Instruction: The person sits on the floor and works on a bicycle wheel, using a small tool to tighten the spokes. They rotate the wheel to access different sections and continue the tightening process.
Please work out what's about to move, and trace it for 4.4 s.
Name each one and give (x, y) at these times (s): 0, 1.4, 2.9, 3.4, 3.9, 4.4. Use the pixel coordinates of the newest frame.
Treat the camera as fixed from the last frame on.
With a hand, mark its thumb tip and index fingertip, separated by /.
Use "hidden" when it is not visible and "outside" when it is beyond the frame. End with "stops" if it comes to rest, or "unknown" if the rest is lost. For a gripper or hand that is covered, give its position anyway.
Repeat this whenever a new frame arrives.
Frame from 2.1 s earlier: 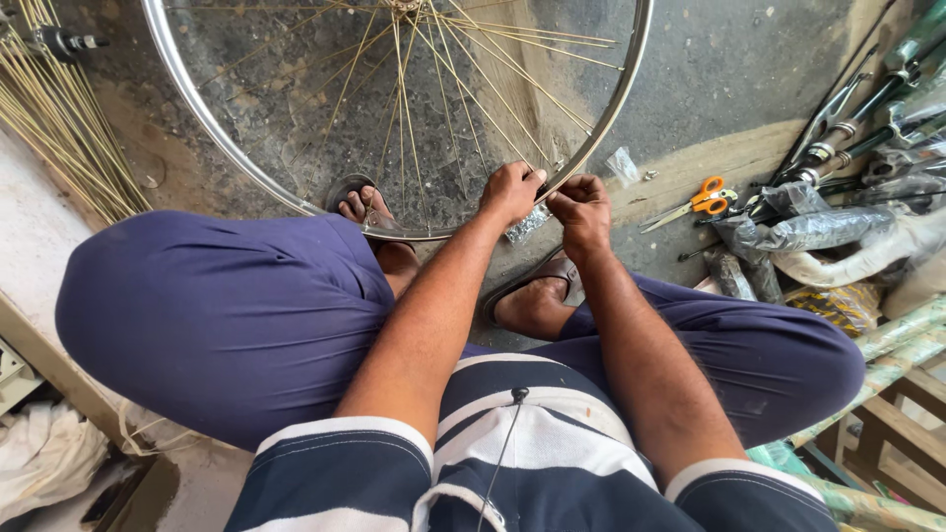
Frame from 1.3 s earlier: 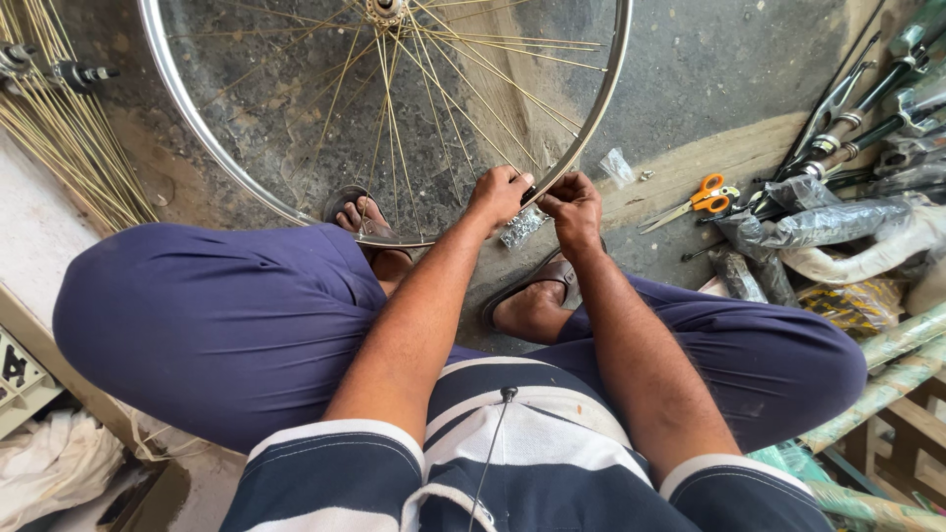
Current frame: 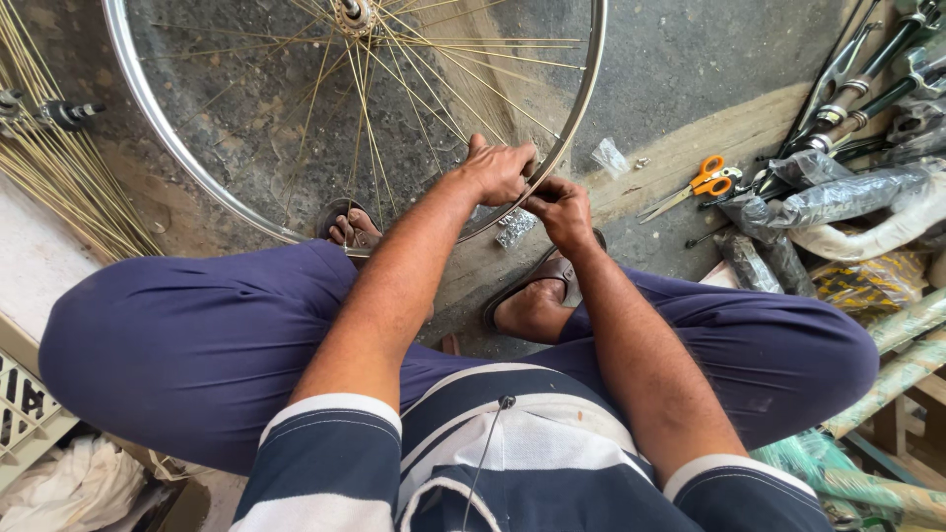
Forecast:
bicycle wheel with gold spokes: (355, 21) (363, 15) (371, 8) (369, 8) (366, 12) (365, 22)
left hand: (536, 205)/(524, 177) (515, 181)/(515, 189) (532, 166)/(537, 162) (532, 164)/(532, 165) (538, 149)/(525, 143) (481, 206)/(468, 198)
right hand: (521, 199)/(523, 190) (554, 163)/(558, 158) (563, 211)/(555, 201) (549, 212)/(550, 180) (549, 210)/(546, 181) (545, 202)/(541, 186)

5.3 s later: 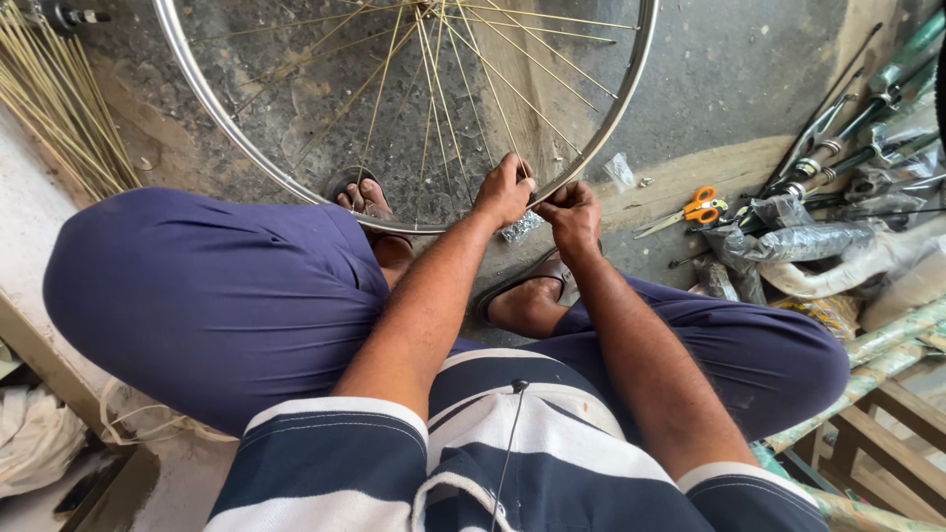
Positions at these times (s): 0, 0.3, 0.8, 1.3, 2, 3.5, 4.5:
bicycle wheel with gold spokes: (418, 12) (418, 10) (422, 0) outside outside outside outside
left hand: (531, 181)/(525, 173) (529, 181)/(527, 173) (530, 190)/(523, 175) (535, 186)/(519, 169) (537, 186)/(528, 161) (543, 177)/(523, 152) (610, 132)/(606, 121)
right hand: (539, 203)/(559, 199) (539, 203)/(558, 200) (532, 202)/(549, 200) (536, 212)/(553, 198) (661, 175)/(671, 155) (805, 123)/(721, 120) (921, 104)/(839, 86)

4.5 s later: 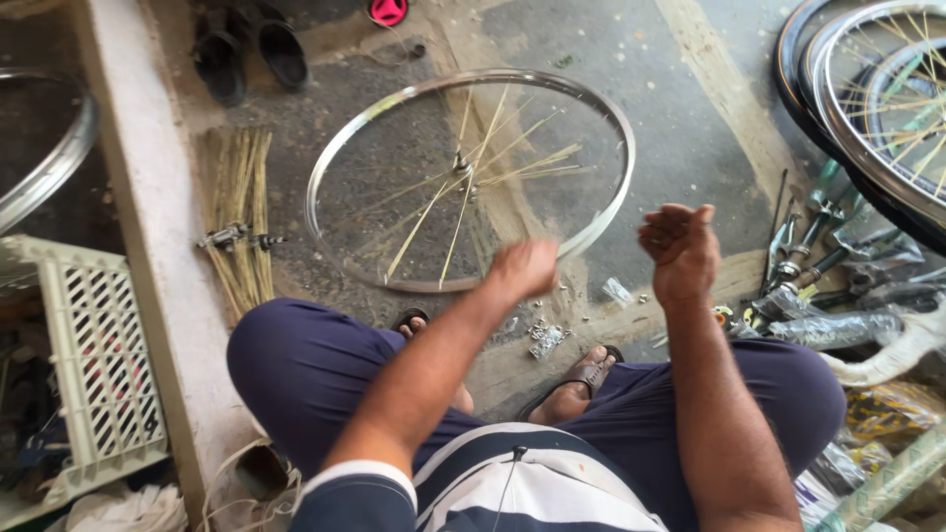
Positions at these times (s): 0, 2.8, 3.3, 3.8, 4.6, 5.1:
bicycle wheel with gold spokes: (466, 176) (503, 219) (510, 182) (512, 183) (516, 185) (482, 207)
right hand: (712, 212)/(667, 213) (574, 239)/(561, 212) (529, 250)/(532, 243) (509, 262)/(519, 243) (536, 250)/(533, 239) (585, 230)/(594, 238)

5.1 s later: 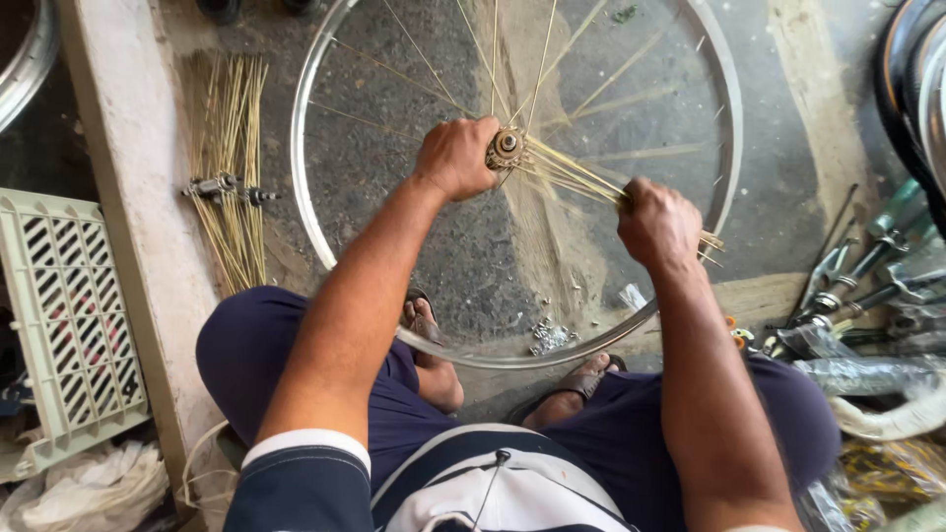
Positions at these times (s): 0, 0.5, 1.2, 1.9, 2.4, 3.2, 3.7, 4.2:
bicycle wheel with gold spokes: (510, 151) (489, 127) (479, 115) (481, 133) stops
left hand: (492, 162)/(487, 143) (460, 106)/(469, 107) (470, 90)/(475, 88) (499, 246)/(496, 242) (496, 229)/(501, 227) (447, 187)/(435, 191) (501, 209)/(498, 210) (462, 184)/(420, 173)
right hand: (619, 192)/(626, 202) (566, 232)/(574, 248) (513, 255)/(515, 261) (507, 267)/(512, 273) (520, 256)/(515, 256) (530, 224)/(534, 231) (503, 232)/(507, 233) (519, 232)/(521, 241)

